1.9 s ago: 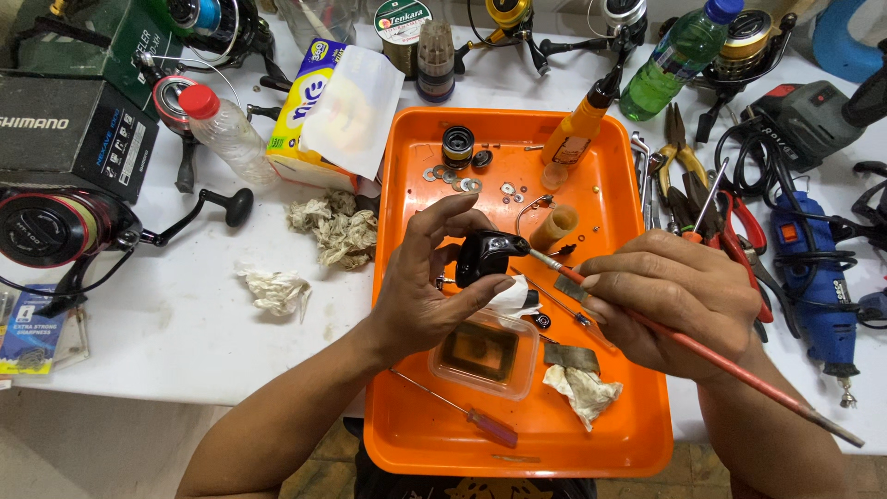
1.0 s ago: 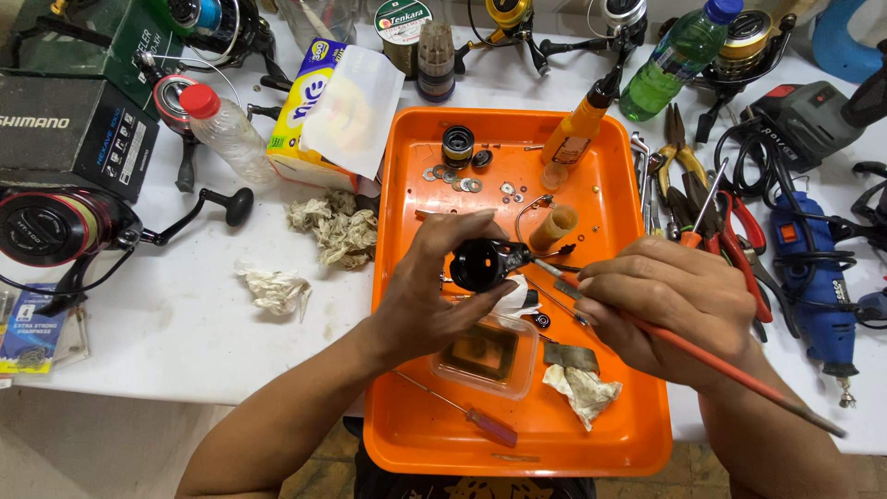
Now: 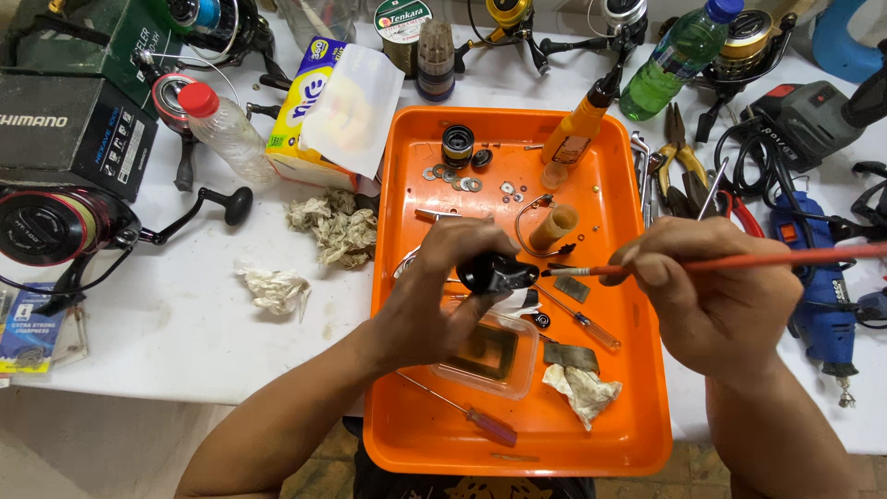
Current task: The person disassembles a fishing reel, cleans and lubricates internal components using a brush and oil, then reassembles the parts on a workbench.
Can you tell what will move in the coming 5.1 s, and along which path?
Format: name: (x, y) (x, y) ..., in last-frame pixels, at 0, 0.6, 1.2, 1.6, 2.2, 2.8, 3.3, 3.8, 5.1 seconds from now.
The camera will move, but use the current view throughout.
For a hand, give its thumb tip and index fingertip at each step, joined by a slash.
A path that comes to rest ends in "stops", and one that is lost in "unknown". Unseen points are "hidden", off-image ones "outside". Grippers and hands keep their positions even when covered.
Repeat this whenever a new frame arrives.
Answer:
black reel rotor: (493, 273) (493, 260) (495, 257) (493, 259) (498, 265) (496, 259) (496, 257) (496, 256) (436, 204)
long red paintbrush: (721, 262) (706, 329) (712, 314) (714, 309) (714, 301) (703, 344) (701, 363) (699, 366) hidden
left hand: (504, 287)/(499, 243) (492, 279)/(478, 195) (492, 275)/(474, 195) (491, 279)/(474, 194) (495, 285)/(479, 198) (497, 281)/(473, 195) (498, 280)/(476, 195) (498, 277)/(474, 191) (418, 204)/(423, 156)
right hand: (649, 257)/(645, 254) (613, 301)/(601, 279) (626, 288)/(610, 283) (636, 288)/(619, 276) (626, 279)/(608, 275) (606, 317)/(597, 289) (601, 322)/(590, 294) (611, 320)/(598, 296) (595, 265)/(575, 254)

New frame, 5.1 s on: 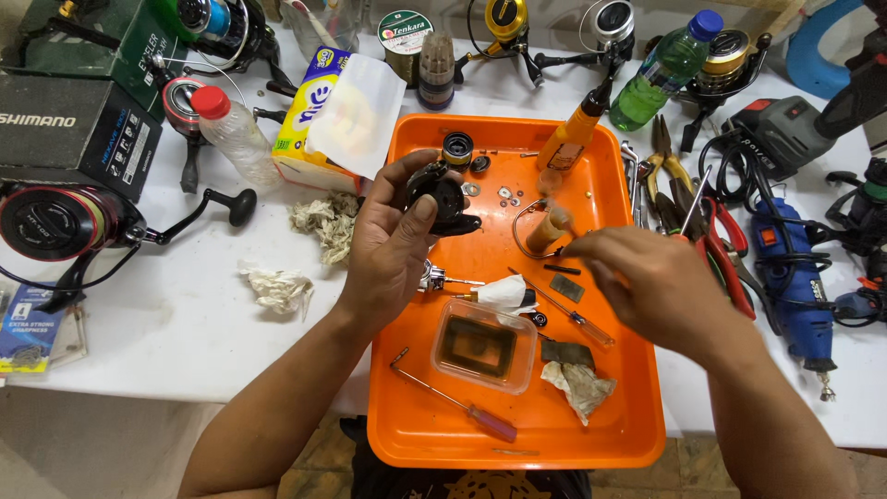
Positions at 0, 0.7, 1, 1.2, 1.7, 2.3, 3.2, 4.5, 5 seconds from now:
black reel rotor: (442, 202) (458, 213) (462, 218) (478, 233) (481, 235) (482, 245) (475, 234) stops
wire bail arm with black end bracket: (516, 230) (516, 230) (516, 230) (516, 230) (533, 236) (555, 229) (501, 251) (495, 270) (507, 311)
crumpled stained tissue: (578, 390) (578, 390) (578, 390) (578, 390) (578, 390) (578, 390) (578, 390) (573, 393) (605, 349)
left hand: (426, 202)/(430, 158) (461, 227)/(451, 176) (481, 236)/(464, 187) (492, 248)/(489, 206) (481, 248)/(493, 218) (480, 262)/(482, 232) (497, 255)/(506, 245) (444, 255)/(457, 239) (490, 336)/(498, 327)
right hand: (591, 264)/(572, 253) (543, 291)/(544, 273) (575, 266)/(576, 245) (567, 266)/(566, 242) (582, 257)/(579, 252) (600, 266)/(602, 255) (564, 267)/(549, 257) (586, 391)/(594, 393) (617, 343)/(614, 333)

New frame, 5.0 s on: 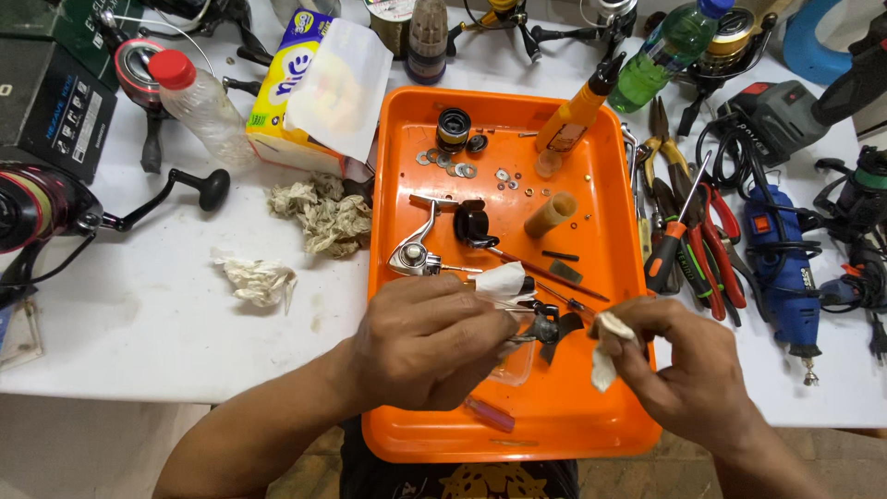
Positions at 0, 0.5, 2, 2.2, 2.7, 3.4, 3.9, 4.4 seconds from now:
wire bail arm with black end bracket: (528, 322) (513, 313) (530, 379) (526, 388) (532, 352) (532, 323) (535, 329) (525, 345)
crumpled stained tissue: (608, 347) (529, 335) (565, 309) (559, 308) (571, 349) (575, 376) (572, 364) (572, 364)
left hand: (501, 341)/(507, 331) (499, 322)/(509, 319) (524, 415)/(505, 360) (529, 427)/(492, 361) (512, 372)/(462, 347) (514, 330)/(514, 335) (493, 304)/(525, 292) (504, 295)/(523, 313)
right hand: (619, 338)/(616, 328) (528, 357)/(538, 327) (551, 319)/(566, 326) (564, 304)/(565, 320) (571, 342)/(574, 351) (556, 376)/(551, 357) (564, 297)/(545, 278) (544, 322)/(538, 287)

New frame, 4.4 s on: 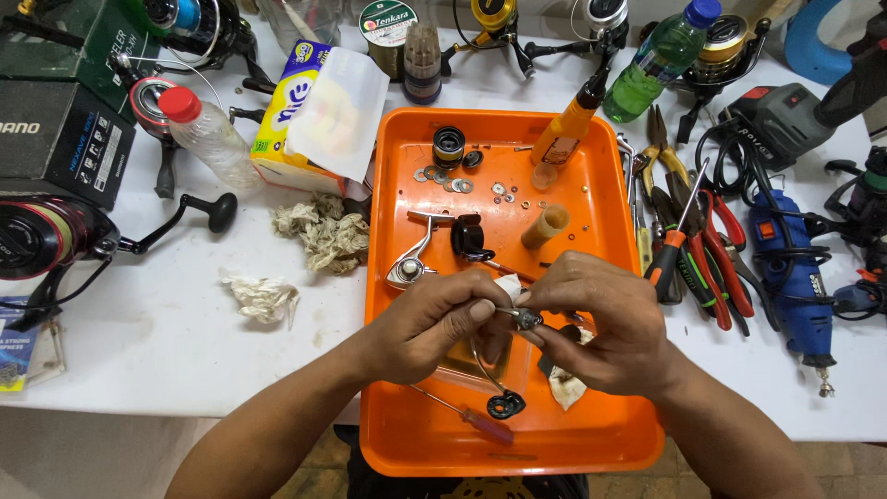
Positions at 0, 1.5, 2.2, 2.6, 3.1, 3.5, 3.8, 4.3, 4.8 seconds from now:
wire bail arm with black end bracket: (482, 359) (427, 290) (419, 256) (427, 254) (447, 300) (451, 307) (456, 315) (460, 311) (435, 332)
small screwdriver with clear orange handle: (571, 315) (571, 315) (571, 315) (558, 294) (548, 271) (546, 289) (546, 294) (532, 286) (528, 305)
left hand: (488, 307)/(510, 324) (428, 234)/(450, 244) (415, 205)/(441, 211) (418, 209)/(445, 213) (464, 250)/(467, 257) (469, 262)/(473, 273) (470, 272)/(482, 283) (481, 277)/(492, 283) (489, 307)/(490, 319)
right hand: (528, 333)/(523, 299) (588, 273)/(589, 266) (576, 302)/(574, 302) (572, 303)/(566, 305) (570, 287)/(549, 283) (567, 301)/(545, 295) (567, 306)/(529, 284) (570, 311)/(533, 280) (578, 300)/(526, 291)

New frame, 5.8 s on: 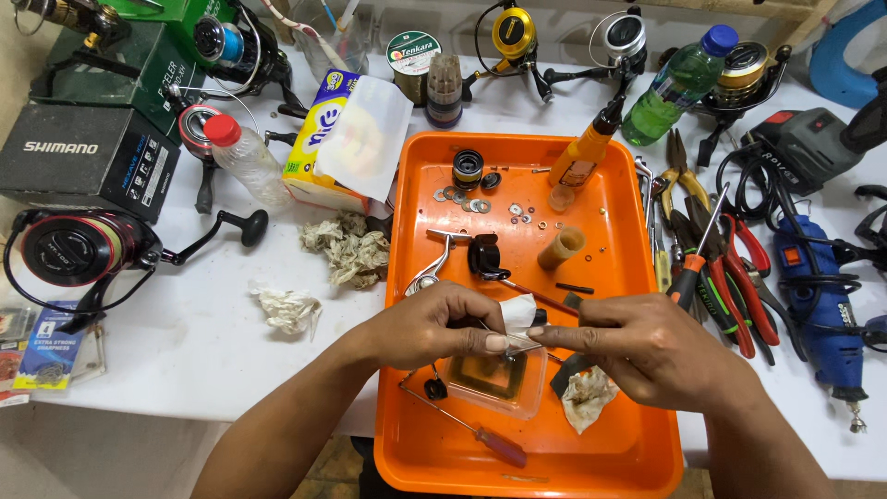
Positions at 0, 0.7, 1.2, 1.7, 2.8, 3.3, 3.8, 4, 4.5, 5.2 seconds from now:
wire bail arm with black end bracket: (455, 353) (469, 342) (515, 323) (514, 302) (523, 299) (520, 316) (525, 327) (527, 329) (524, 331) (530, 338)
small screwdriver with clear orange handle: (539, 347) (543, 337) (547, 300) hidden hidden (548, 326) (551, 331) (551, 336) hidden hidden
left hand: (506, 347)/(500, 359) (507, 342)/(507, 348) (514, 324)/(540, 316) (513, 314)/(538, 289) (519, 322)/(524, 306) (529, 337)/(528, 315) (535, 342)/(534, 320) (534, 340)/(535, 322) (528, 337)/(526, 325) (527, 340)/(532, 330)
right hand: (588, 338)/(535, 336) (583, 331)/(547, 325) (578, 319)/(553, 289) (576, 322)/(553, 283) (563, 320)/(531, 283) (568, 334)/(535, 295) (576, 345)/(535, 300) (574, 352)/(532, 306) (567, 343)/(529, 307) (576, 348)/(535, 312)

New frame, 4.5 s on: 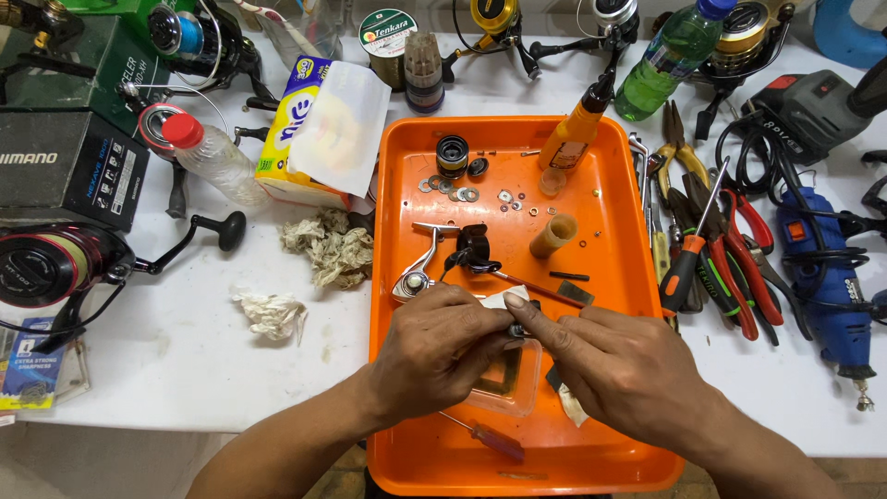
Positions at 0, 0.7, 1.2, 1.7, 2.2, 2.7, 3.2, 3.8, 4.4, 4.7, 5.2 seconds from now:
wire bail arm with black end bracket: (511, 331) (518, 338) (517, 330) (515, 339) (523, 360) (507, 369) (489, 381) (485, 389) (484, 384) (480, 388) (467, 402)
small screwdriver with clear orange handle: hidden hidden hidden (549, 333) (561, 346) (556, 350) (558, 352) (613, 338) stops
left hand: (516, 337)/(513, 325) (515, 340)/(519, 329) (518, 339)/(519, 320) (501, 346)/(530, 330) (515, 352)/(540, 340) (511, 352)/(533, 344) (510, 362)/(534, 350) (508, 354)/(538, 356) (507, 348)/(532, 348) (505, 346)/(533, 352) (512, 356)/(533, 355)
right hand: (559, 339)/(517, 304) (569, 343)/(523, 309) (562, 344)/(521, 308) (569, 341)/(547, 324) (542, 366)/(588, 348) (541, 367)/(582, 354) (536, 368)/(578, 360) (534, 378)/(582, 357) (530, 363)/(583, 350) (532, 366)/(582, 351) (529, 380)/(576, 356)

